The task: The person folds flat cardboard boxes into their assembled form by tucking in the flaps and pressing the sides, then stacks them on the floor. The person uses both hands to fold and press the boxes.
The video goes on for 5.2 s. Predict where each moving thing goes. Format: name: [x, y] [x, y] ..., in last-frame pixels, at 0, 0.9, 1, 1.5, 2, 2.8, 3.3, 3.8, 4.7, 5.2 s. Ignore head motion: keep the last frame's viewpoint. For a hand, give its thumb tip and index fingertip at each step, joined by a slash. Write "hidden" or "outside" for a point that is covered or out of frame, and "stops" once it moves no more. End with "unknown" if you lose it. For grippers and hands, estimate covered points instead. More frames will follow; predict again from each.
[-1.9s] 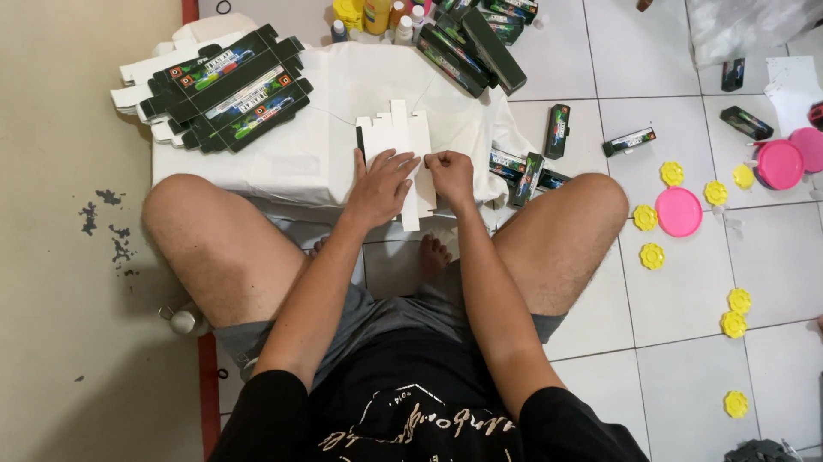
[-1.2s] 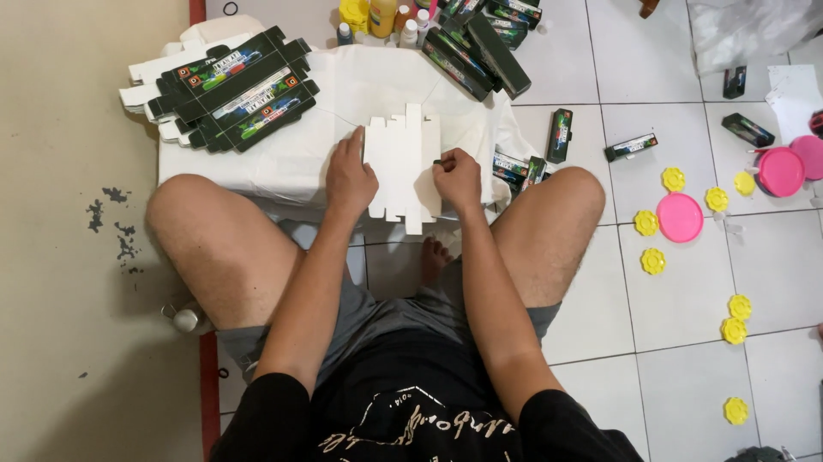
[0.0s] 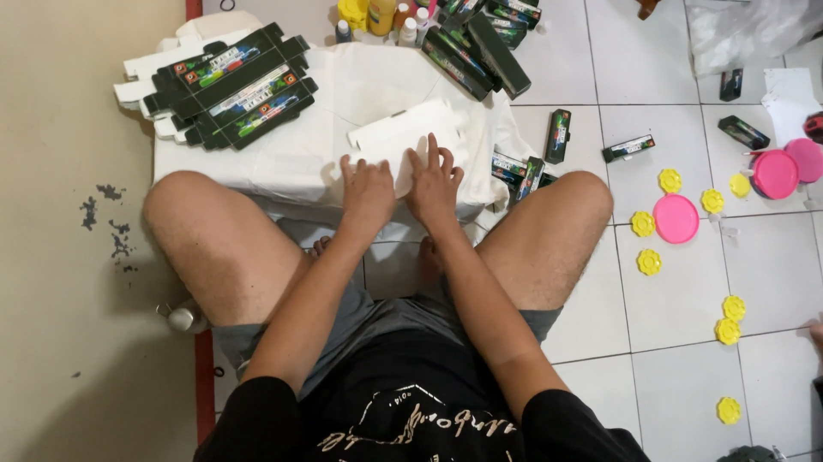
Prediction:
green and white cardboard box: [406, 146] [403, 133] [404, 132] [406, 131] [405, 132] [396, 125] [394, 126] [407, 124] stops
left hand: [379, 182]/[383, 167] [385, 190]/[389, 174] [383, 181]/[389, 171] [386, 171]/[392, 171] [387, 180]/[392, 176] [396, 184]/[397, 178] [398, 187]/[397, 181] [403, 204]/[389, 168] [393, 191]/[393, 167] [415, 194]/[409, 161]
right hand: [416, 179]/[410, 153] [427, 203]/[406, 168] [416, 209]/[405, 169] [407, 193]/[412, 188] [413, 193]/[410, 191] [414, 159]/[404, 153] [402, 165]/[398, 142] [413, 188]/[402, 160] [404, 183]/[413, 155] [420, 189]/[418, 172]

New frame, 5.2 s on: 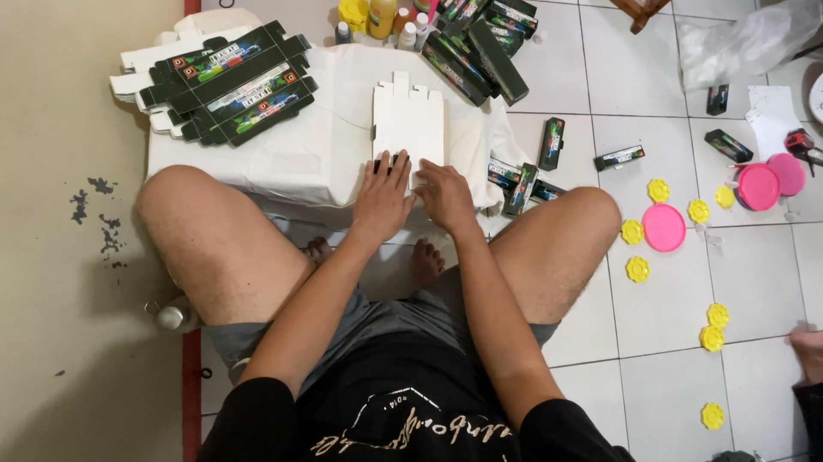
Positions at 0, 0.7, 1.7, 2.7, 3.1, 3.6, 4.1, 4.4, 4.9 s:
green and white cardboard box: [409, 130] [411, 132] [405, 130] [399, 129] [400, 127] [401, 139] [400, 138] [408, 141] [416, 150]
left hand: [413, 196]/[408, 163] [406, 176]/[407, 174] [402, 183]/[395, 162] [421, 203]/[414, 173] [420, 208]/[420, 173] [419, 197]/[406, 187] [410, 191]/[405, 180] [392, 190]/[399, 181] [373, 176]/[377, 162]
right hand: [418, 192]/[417, 174] [420, 168]/[421, 168] [417, 197]/[413, 175] [432, 173]/[441, 157] [428, 172]/[438, 152] [431, 175]/[440, 156] [416, 175]/[420, 159] [421, 173]/[429, 155] [423, 196]/[420, 192]

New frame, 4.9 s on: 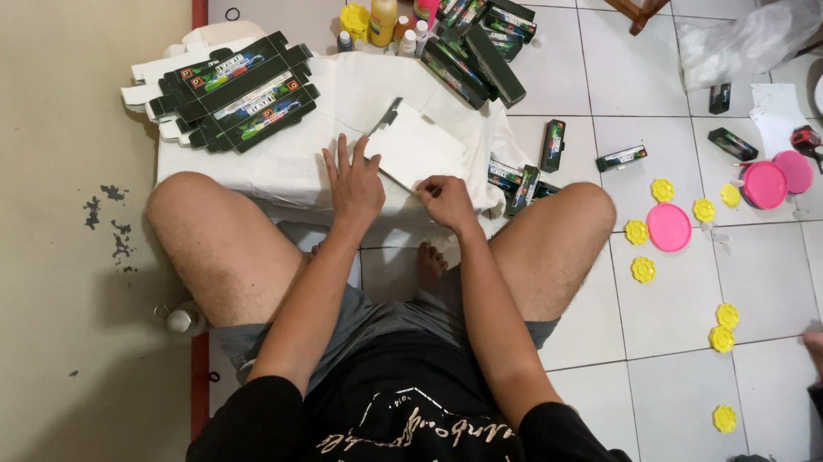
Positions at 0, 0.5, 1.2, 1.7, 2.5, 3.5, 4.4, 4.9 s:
left hand: [372, 177]/[376, 163] [394, 183]/[402, 171] [395, 185]/[397, 177] [397, 188]/[400, 179] [394, 185]/[406, 178] [386, 190]/[409, 173] [403, 181]/[406, 178] [403, 187]/[402, 172]
right hand: [422, 196]/[419, 192] [422, 206]/[414, 182] [418, 199]/[414, 186] [414, 185]/[420, 174] [416, 183]/[428, 171] [426, 223]/[426, 186] [417, 194]/[421, 190] [421, 187]/[415, 186]

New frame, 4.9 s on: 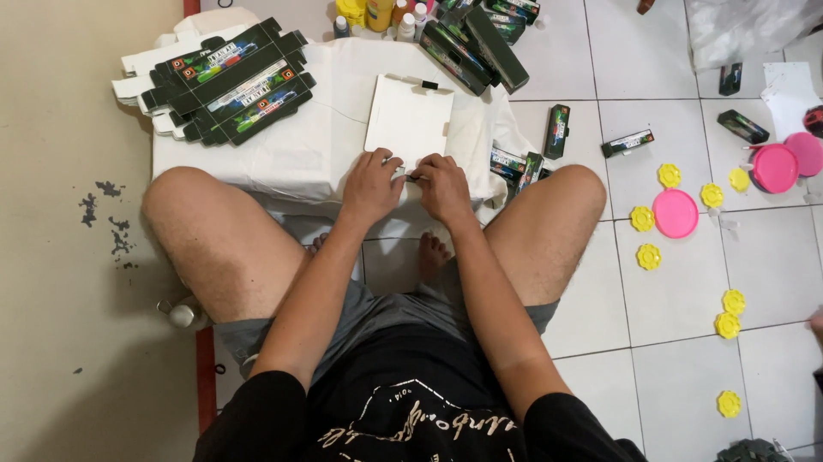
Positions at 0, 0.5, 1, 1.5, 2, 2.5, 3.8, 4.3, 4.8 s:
green and white cardboard box: [409, 126] [410, 126] [394, 142] stops
left hand: [401, 180]/[400, 165] [404, 179]/[403, 176] [383, 166]/[390, 161] [395, 177]/[397, 168] [399, 180]/[399, 170] [393, 178]/[399, 170] [395, 170]/[395, 161] [398, 169]/[400, 165] [407, 169]/[400, 165]
right hand: [420, 180]/[413, 178] [410, 188]/[408, 183] [402, 210]/[402, 201] [406, 170]/[410, 172] [404, 168]/[410, 169] [404, 213]/[402, 179] [407, 216]/[401, 178] [421, 195]/[418, 183] [418, 177]/[432, 167]

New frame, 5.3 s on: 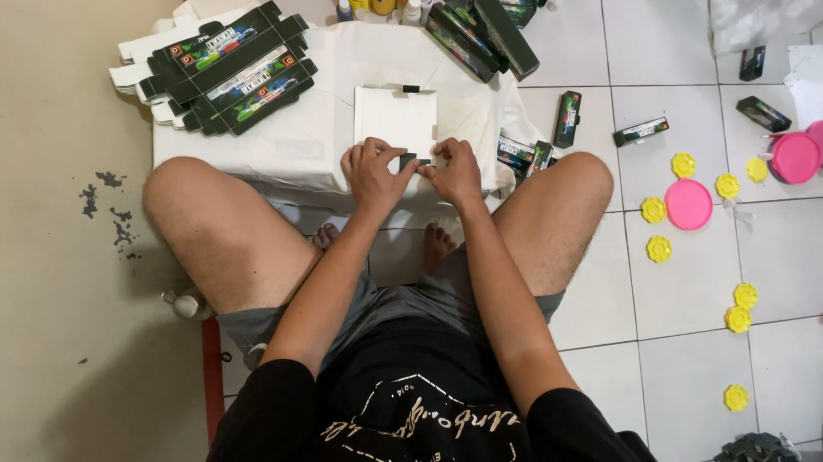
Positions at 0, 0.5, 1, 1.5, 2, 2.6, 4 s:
green and white cardboard box: [395, 127] [396, 127] [404, 125] [407, 124] [419, 124] [420, 123] [406, 118]
left hand: [415, 162]/[403, 156] [416, 162]/[406, 154] [411, 172]/[413, 169] [404, 184]/[419, 156] [386, 161]/[378, 120] [386, 161]/[399, 121] [392, 147]/[382, 143]
right hand: [421, 171]/[435, 156] [439, 169]/[440, 154] [435, 149]/[438, 150] [436, 160]/[459, 124] [443, 147]/[440, 132] [432, 166]/[442, 132] [415, 156]/[416, 154]

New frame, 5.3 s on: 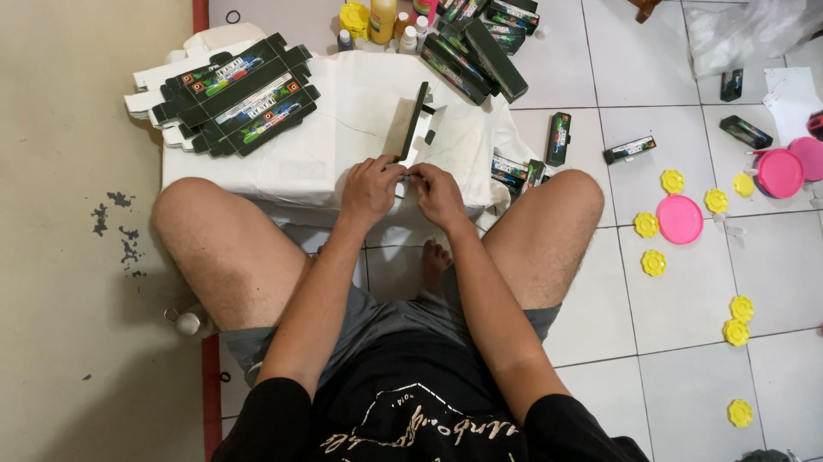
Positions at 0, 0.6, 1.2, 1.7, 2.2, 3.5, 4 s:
left hand: [398, 174]/[404, 172] [396, 176]/[410, 159] [393, 189]/[398, 156] [397, 182]/[393, 162] [402, 178]/[395, 160] [392, 187]/[393, 158] [389, 190]/[393, 156]

